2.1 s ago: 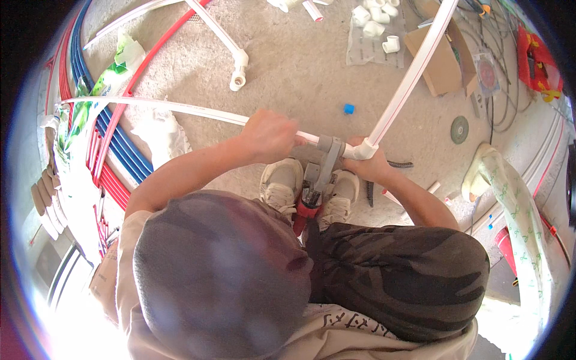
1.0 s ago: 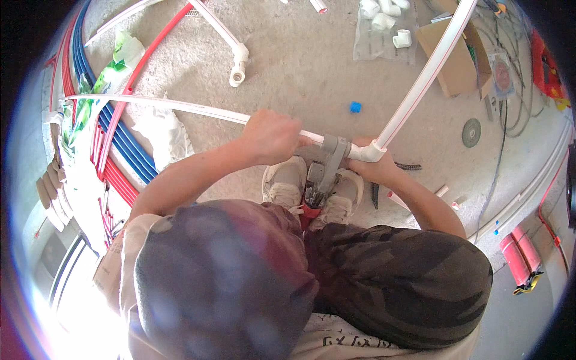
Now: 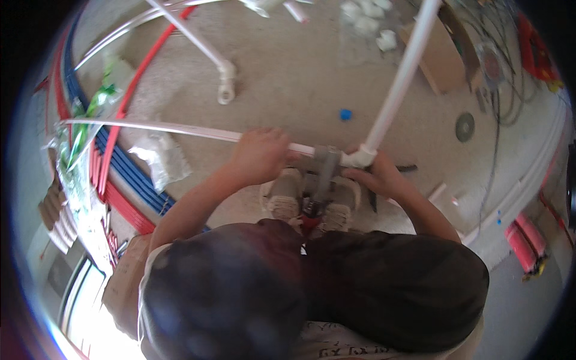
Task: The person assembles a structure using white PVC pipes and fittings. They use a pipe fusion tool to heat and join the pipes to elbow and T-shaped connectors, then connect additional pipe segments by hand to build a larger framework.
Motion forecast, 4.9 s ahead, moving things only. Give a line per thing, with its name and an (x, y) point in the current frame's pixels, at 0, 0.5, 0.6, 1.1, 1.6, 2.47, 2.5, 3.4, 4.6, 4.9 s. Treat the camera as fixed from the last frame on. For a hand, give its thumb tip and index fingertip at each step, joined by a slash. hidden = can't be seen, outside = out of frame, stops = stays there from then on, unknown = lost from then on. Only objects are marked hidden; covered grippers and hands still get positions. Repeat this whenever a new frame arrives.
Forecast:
long white pipe with red stripe: (200, 131) (206, 135) (207, 135) (205, 130) (217, 136) (224, 157) (224, 157) (219, 154) (218, 157) (219, 151)
white pipe with elbow fittings and blue cap: (403, 76) (404, 79) (400, 82) (410, 91) (485, 116) (500, 140) (500, 140) (535, 173) (536, 202) (536, 200)
left hand: (293, 160)/(279, 153) (294, 159)/(277, 153) (290, 156)/(272, 149) (290, 161)/(272, 150) (308, 171)/(296, 157) (328, 199)/(321, 176) (328, 200)/(321, 177) (329, 199)/(315, 190) (338, 202)/(322, 194) (341, 196)/(327, 186)
right hand: (348, 177)/(349, 161) (346, 175)/(345, 160) (348, 176)/(348, 161) (351, 175)/(353, 160) (395, 184)/(400, 169) (377, 216)/(387, 193) (376, 217)/(386, 193) (367, 214)/(377, 191) (368, 211)/(373, 192) (371, 206)/(378, 184)

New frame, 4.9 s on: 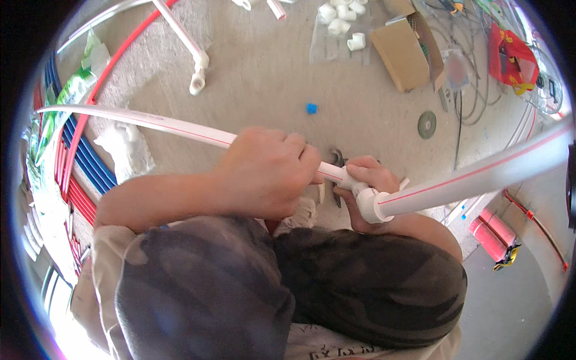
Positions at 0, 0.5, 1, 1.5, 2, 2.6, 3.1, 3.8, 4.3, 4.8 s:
long white pipe with red stripe: (189, 130) (229, 113) (242, 118) (243, 119) (242, 133) (248, 128) (238, 118) (248, 133) (257, 156) (265, 146)
white pipe with elbow fittings and blue cap: (504, 170) (504, 136) (529, 202) (527, 234) (506, 276) (521, 206) (478, 136) (494, 291) (462, 328) (466, 334)
left hand: (310, 179)/(296, 168) (185, 116)/(163, 99) (189, 111)/(163, 94) (197, 117)/(172, 93) (203, 134)/(178, 110) (204, 126)/(178, 112) (208, 119)/(184, 109) (208, 132)/(180, 107) (192, 154)/(162, 97) (193, 146)/(168, 95)
right hand: (339, 191)/(348, 166) (384, 177)/(403, 152) (395, 189)/(418, 168) (397, 187)/(410, 165) (393, 186)/(400, 177) (391, 186)/(397, 178) (388, 178)/(396, 171) (413, 182)/(423, 176) (462, 176)/(481, 179) (463, 181)/(481, 177)

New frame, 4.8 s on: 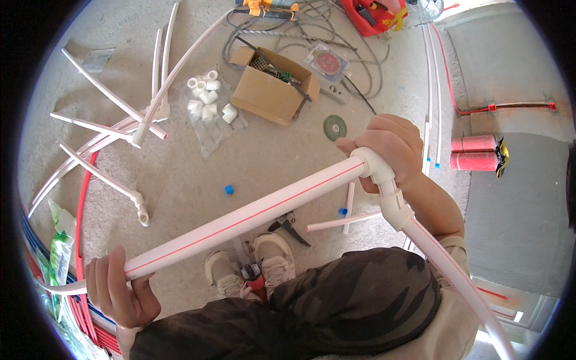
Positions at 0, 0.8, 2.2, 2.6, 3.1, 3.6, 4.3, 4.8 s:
long white pipe with red stripe: (180, 247) (164, 198) (173, 249) (173, 245) (175, 209) (173, 194) (142, 171) (140, 183)
white pipe with elbow fittings and blue cap: (464, 285) (305, 93) (477, 248) (475, 247) (444, 149) (359, 75) (350, 43) (346, 45)
left hand: (143, 267)/(116, 246) (150, 218)/(134, 224) (160, 258)/(133, 252) (161, 256)/(135, 251) (161, 230)/(138, 227) (161, 214)/(143, 218) (144, 185)/(111, 193) (141, 198)/(105, 212)
right hand: (345, 167)/(361, 148) (286, 173)/(282, 155) (334, 185)/(339, 177) (337, 190)/(336, 177) (315, 171)/(314, 163) (301, 163)/(303, 154) (312, 146)/(311, 120) (312, 133)/(336, 102)

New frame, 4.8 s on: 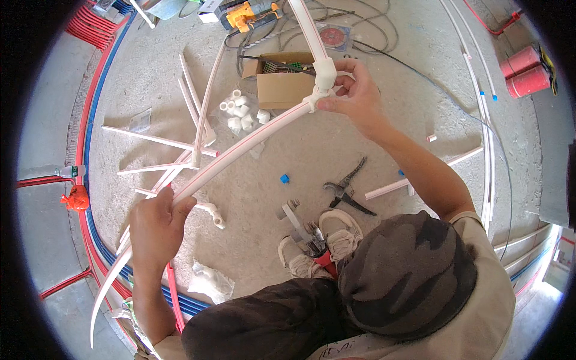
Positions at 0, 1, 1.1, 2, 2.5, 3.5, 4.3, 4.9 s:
long white pipe with red stripe: (189, 190) (204, 215) (204, 216) (194, 219) (194, 192) hidden (217, 19) (122, 100)
white pipe with elbow fittings and blue cap: (304, 20) (324, 5) (323, 0) outside outside (112, 146) (132, 251) (108, 180)
left hand: (191, 199)/(169, 215) (217, 220)/(197, 229) (219, 221)/(199, 230) (224, 209)/(204, 215) (235, 180)/(212, 188) (246, 196)/(211, 168) (256, 161)/(240, 166) (173, 165)/(186, 172)
right hand: (318, 106)/(334, 69) (348, 123)/(335, 55) (352, 126)/(335, 58) (355, 114)/(339, 66) (277, 161)/(259, 136) outside (196, 105)/(214, 126) (157, 158)/(136, 132)

